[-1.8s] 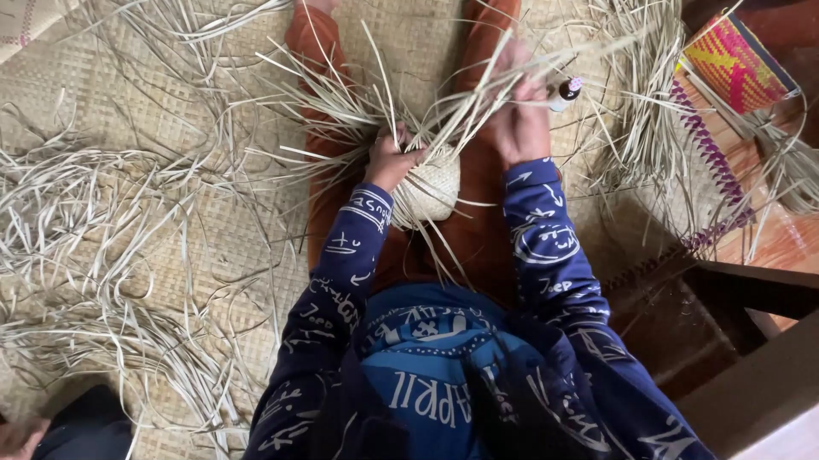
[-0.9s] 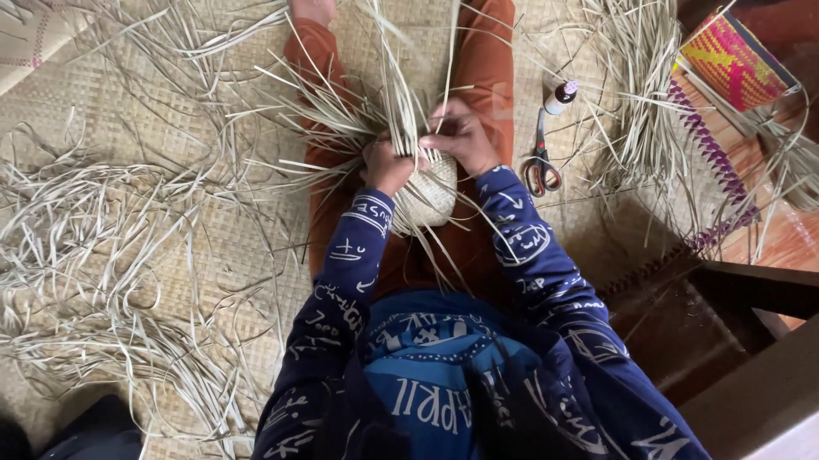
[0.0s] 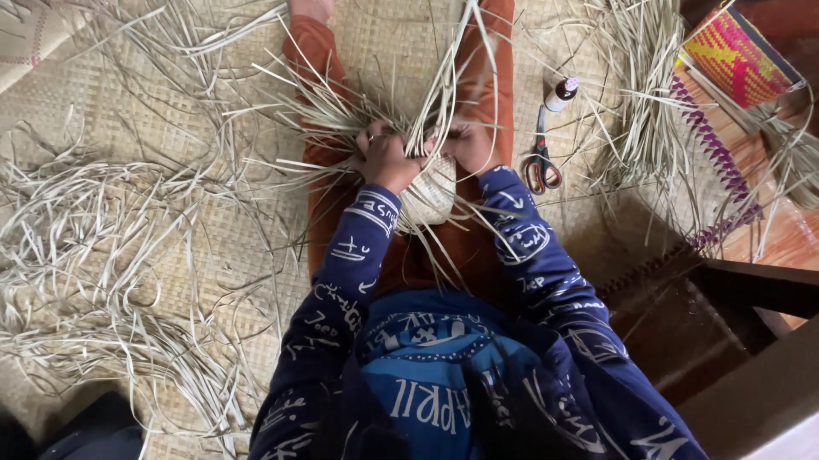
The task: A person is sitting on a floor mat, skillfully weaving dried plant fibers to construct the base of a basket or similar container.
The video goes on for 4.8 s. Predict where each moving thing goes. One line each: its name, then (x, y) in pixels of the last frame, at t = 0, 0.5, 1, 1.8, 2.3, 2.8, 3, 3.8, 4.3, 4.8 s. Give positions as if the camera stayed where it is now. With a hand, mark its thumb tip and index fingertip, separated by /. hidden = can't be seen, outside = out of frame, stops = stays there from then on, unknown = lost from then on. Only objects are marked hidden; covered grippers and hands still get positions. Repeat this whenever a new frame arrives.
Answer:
partly woven straw basket: (422, 188) (417, 192) (417, 189) (418, 184) (418, 188) (418, 186) (417, 189) (408, 189) stops
left hand: (427, 157)/(406, 150) (417, 149)/(406, 145) (419, 152)/(407, 147) (423, 141)/(406, 142) (424, 150)/(403, 145) (417, 149)/(402, 143) (412, 154)/(402, 146) (354, 115)/(335, 123) (434, 190)/(442, 171) (431, 186)/(438, 167)
right hand: (426, 148)/(431, 139) (424, 164)/(429, 146) (435, 156)/(435, 150) (426, 132)/(433, 127) (449, 151)/(451, 144) (444, 125)/(445, 117) (449, 136)/(435, 136) (418, 248)/(409, 197) (457, 150)/(450, 151) (423, 159)/(421, 150)

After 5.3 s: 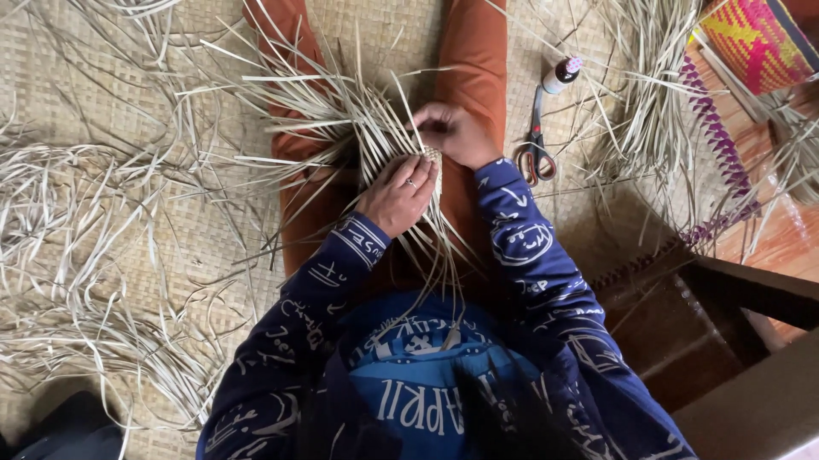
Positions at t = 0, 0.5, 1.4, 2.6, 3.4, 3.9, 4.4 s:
left hand: (434, 185)/(439, 164) (435, 180)/(441, 156) (431, 174)/(434, 154) (409, 147)/(417, 135) (431, 140)/(428, 141) (435, 144)/(430, 145) (442, 172)/(441, 144)
right hand: (415, 139)/(410, 127) (425, 141)/(419, 147) (424, 127)/(416, 121) (432, 133)/(436, 132) (436, 128)/(437, 124) (463, 32)/(463, 27) (466, 97)/(453, 90)

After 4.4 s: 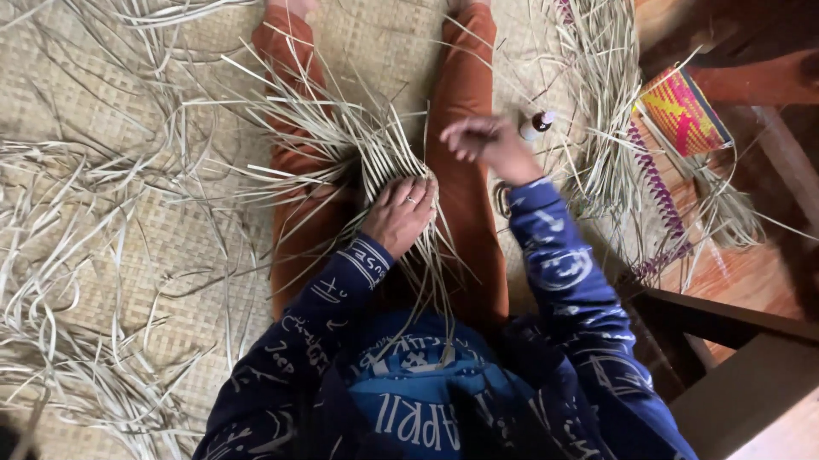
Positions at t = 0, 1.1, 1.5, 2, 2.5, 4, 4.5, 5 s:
partly woven straw basket: (401, 202) (401, 201) (397, 205) (403, 197) (400, 189) (390, 212) (399, 212) (394, 219)
left hand: (434, 205)/(435, 179) (432, 203)/(431, 187) (442, 218)/(430, 186) (427, 162)/(424, 156) (440, 172)/(425, 158) (381, 188)/(370, 188) (364, 195)/(364, 211) (361, 186)/(365, 213)
right hand: (459, 139)/(448, 133) (426, 160)/(426, 156) (407, 123)/(404, 122) (419, 188)/(426, 160) (417, 205)/(421, 178) (392, 216)/(384, 192) (437, 236)/(428, 174) (389, 216)/(380, 205)

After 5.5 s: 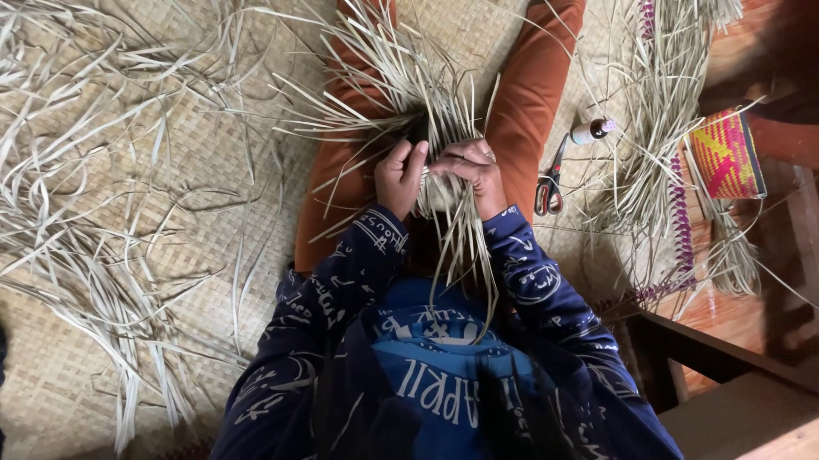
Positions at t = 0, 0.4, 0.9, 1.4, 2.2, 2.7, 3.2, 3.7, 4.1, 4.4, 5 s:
partly woven straw basket: (442, 183) (456, 177) (451, 181) (452, 187) (451, 193) (466, 195) (460, 192) (445, 184) (445, 181) (452, 186) (455, 192)
left hand: (420, 145)/(417, 170) (427, 156)/(420, 157) (428, 167)/(422, 141) (432, 172)/(433, 169) (439, 169)/(429, 155) (439, 183)/(437, 145) (448, 171)/(433, 130) (424, 173)/(417, 143) (434, 168)/(426, 142) (430, 176)/(404, 161) (436, 173)/(416, 185)
right hand: (431, 174)/(430, 168) (441, 124)/(452, 116) (461, 211)/(466, 162) (446, 172)/(452, 135) (448, 194)/(443, 177) (470, 37)/(484, 3) (460, 214)/(509, 180) (451, 183)/(497, 159) (445, 152)/(486, 136) (502, 125)/(516, 105) (472, 175)/(481, 137)

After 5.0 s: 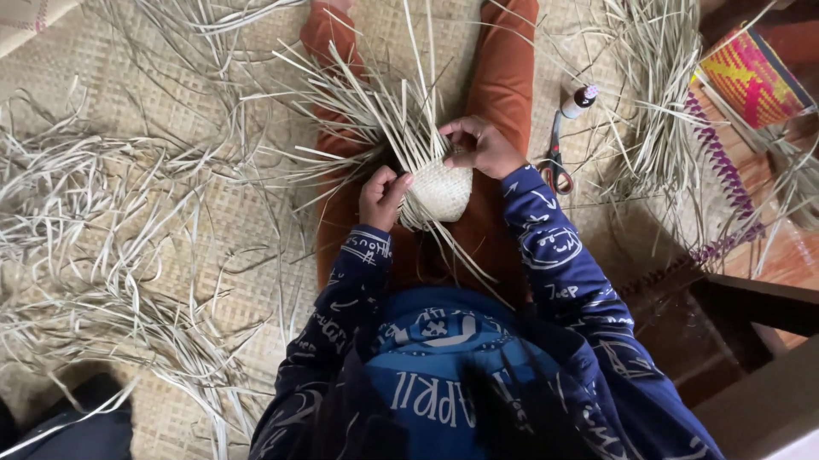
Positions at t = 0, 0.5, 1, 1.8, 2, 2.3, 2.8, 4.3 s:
partly woven straw basket: (434, 189) (432, 194) (429, 196) (418, 191) stops
left hand: (412, 177)/(398, 193) (416, 183)/(401, 162) (414, 183)/(407, 177) (410, 169)/(394, 155) (410, 172)/(393, 150) (413, 162)/(393, 134) (410, 171)/(386, 135) (418, 169)/(394, 124)
right hand: (444, 169)/(442, 134) (420, 191)/(422, 149) (421, 182)/(433, 168) (415, 184)/(407, 171) (413, 159)/(412, 152) (406, 173)/(418, 164) (408, 156)/(412, 151) (415, 170)/(416, 160)

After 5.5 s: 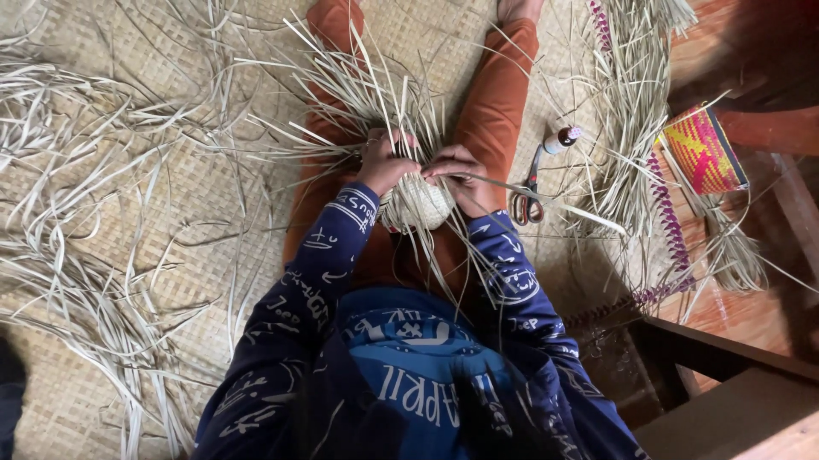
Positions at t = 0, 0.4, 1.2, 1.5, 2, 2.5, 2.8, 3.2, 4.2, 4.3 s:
left hand: (420, 168)/(411, 144) (428, 170)/(403, 138) (423, 163)/(406, 116) (424, 166)/(411, 125) (422, 166)/(414, 150) (426, 167)/(411, 158) (424, 170)/(418, 155) (419, 169)/(414, 155) stops
right hand: (426, 178)/(425, 173) (424, 145)/(431, 139) (423, 173)/(426, 159) (434, 174)/(431, 164) (431, 173)/(436, 166) (435, 177)/(436, 169) (431, 171)/(436, 165) (429, 178)/(429, 168) (437, 177)/(438, 172) (437, 168)/(440, 163)

